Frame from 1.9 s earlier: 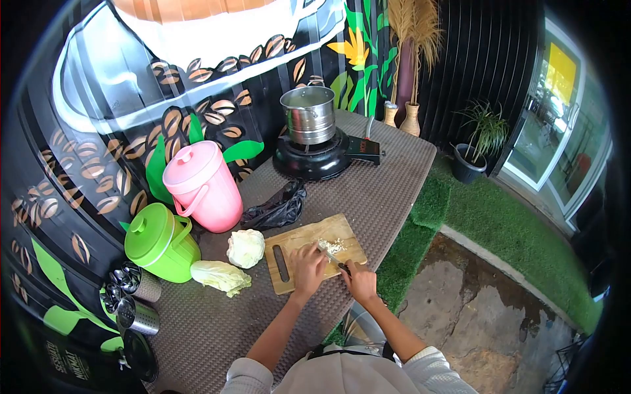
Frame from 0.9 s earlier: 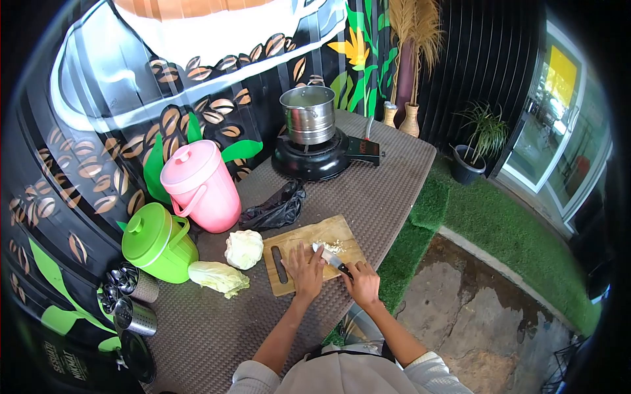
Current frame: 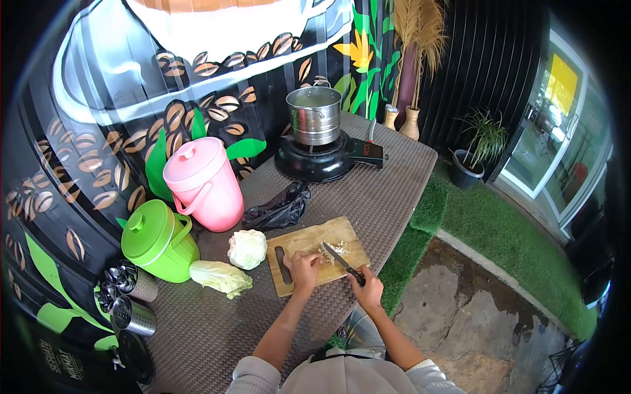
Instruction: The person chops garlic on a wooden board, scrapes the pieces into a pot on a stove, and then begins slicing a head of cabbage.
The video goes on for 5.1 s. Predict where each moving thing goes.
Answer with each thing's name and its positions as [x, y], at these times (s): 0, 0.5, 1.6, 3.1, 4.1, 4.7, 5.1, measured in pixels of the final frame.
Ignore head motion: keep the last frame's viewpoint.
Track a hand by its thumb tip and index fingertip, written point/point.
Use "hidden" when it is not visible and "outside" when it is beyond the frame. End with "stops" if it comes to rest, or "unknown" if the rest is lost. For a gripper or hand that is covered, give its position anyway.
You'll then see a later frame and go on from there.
wooden cutting board: [317, 256] [317, 256] [320, 263] [327, 124] [284, 87] [291, 85] [288, 91]
black-handled kitchen knife: [344, 264] [352, 256] [355, 252] [365, 110] [311, 86] [318, 90] [313, 95]
pile of chopped garlic: [333, 251] [329, 252] [335, 264] [347, 119] [302, 85] [310, 80] [309, 82]
left hand: [321, 259]/[321, 257] [315, 264]/[314, 258] [313, 274]/[301, 257] [325, 124]/[310, 118] [291, 76]/[278, 77] [293, 62]/[279, 75] [294, 74]/[281, 85]
right hand: [351, 276]/[359, 274] [357, 266]/[365, 267] [361, 260]/[361, 267] [375, 115]/[371, 125] [317, 87]/[315, 93] [327, 101]/[330, 101] [322, 106]/[323, 102]

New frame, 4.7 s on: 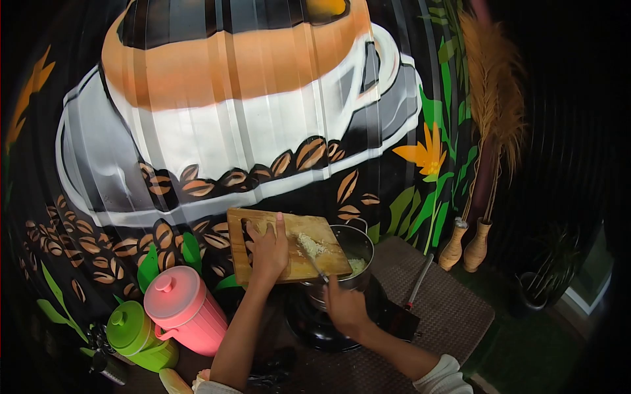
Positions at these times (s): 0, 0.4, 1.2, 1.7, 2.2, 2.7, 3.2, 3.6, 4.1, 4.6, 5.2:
wooden cutting board: [286, 246] [284, 250] [288, 253] [280, 259] [277, 263] [280, 266] [281, 265] [286, 271] [283, 272] [287, 262] [284, 263]
black-handled kitchen knife: [317, 268] [314, 270] [310, 274] [346, 258] [347, 266] [306, 277] [332, 276] [364, 262] [354, 264] [383, 266] [361, 263]
pile of chopped garlic: [312, 245] [310, 248] [343, 260] hidden hidden hidden hidden hidden hidden hidden hidden
left hand: [280, 219]/[271, 226] [287, 234]/[276, 240] [294, 230]/[281, 236] [284, 236]/[273, 241] [275, 240]/[268, 244] [272, 246]/[266, 244] [270, 244]/[264, 242] [317, 296]/[293, 266] [308, 295]/[299, 275] [309, 293]/[304, 284] [313, 293]/[302, 292]
right hand: [325, 291]/[333, 289] [321, 290]/[326, 283] [321, 289]/[325, 284] [350, 271]/[351, 267] [351, 284]/[355, 275] [316, 300]/[322, 291] [348, 297]/[348, 290] [370, 273]/[373, 269] [364, 270]/[357, 280] [390, 283]/[390, 284] [368, 278]/[374, 271]

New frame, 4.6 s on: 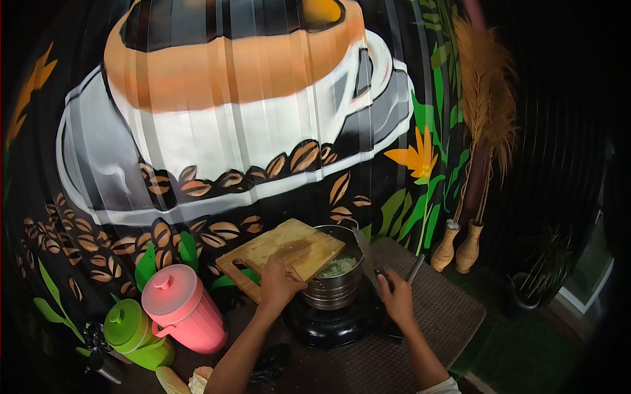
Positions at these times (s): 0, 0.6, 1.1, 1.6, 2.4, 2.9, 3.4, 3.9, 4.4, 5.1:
wooden cutting board: [281, 258] [279, 259] [281, 260] [281, 260] [283, 261] [286, 261] [290, 261] [291, 261] [293, 265] [296, 322]
black-handled kitchen knife: [373, 263] [352, 260] [336, 258] [309, 259] [351, 257] [353, 256] [335, 265] [331, 265] [370, 253] [392, 313]
left hand: [302, 288]/[298, 279] [306, 288]/[295, 287] [306, 294]/[293, 288] [307, 294]/[294, 293] [304, 295]/[294, 292] [306, 294]/[289, 293] [310, 295]/[297, 293] [311, 291]/[293, 290] [294, 290]/[294, 271] [259, 370]/[268, 367]
right hand: [380, 278]/[380, 280] [359, 274]/[364, 268] [346, 272]/[344, 264] [317, 268]/[318, 262] [354, 265]/[357, 257] [362, 270]/[362, 265] [343, 282]/[347, 271] [342, 275]/[344, 266] [375, 266]/[378, 257] [391, 318]/[381, 322]

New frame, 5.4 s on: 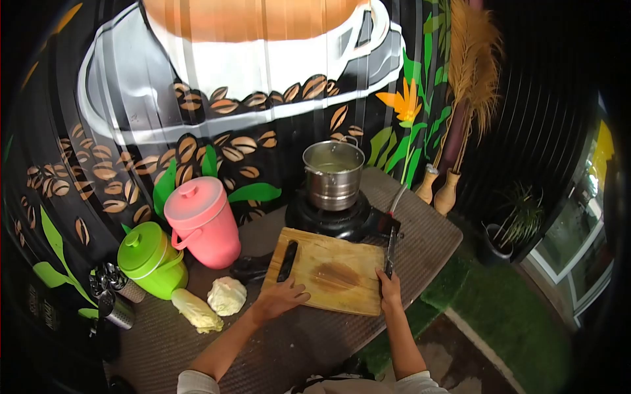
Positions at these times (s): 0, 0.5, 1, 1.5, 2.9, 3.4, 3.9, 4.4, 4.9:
wooden cutting board: [326, 272] [297, 332] [281, 330] stops
black-handled kitchen knife: [390, 256] [358, 322] [327, 318] [307, 339] [304, 339] [305, 338] [304, 342] stops
left hand: [297, 301]/[305, 297] [267, 353]/[272, 346] [267, 362]/[265, 348] [260, 359]/[262, 352] [278, 339]/[279, 331] [283, 341]/[279, 330] [282, 332]/[281, 326] [286, 341]/[286, 335] [292, 346]/[289, 337]
right hand: [378, 268]/[376, 268] [346, 329]/[347, 331] [321, 334]/[332, 327] [302, 356]/[318, 345] [300, 355]/[313, 349] [305, 356]/[314, 351] stops

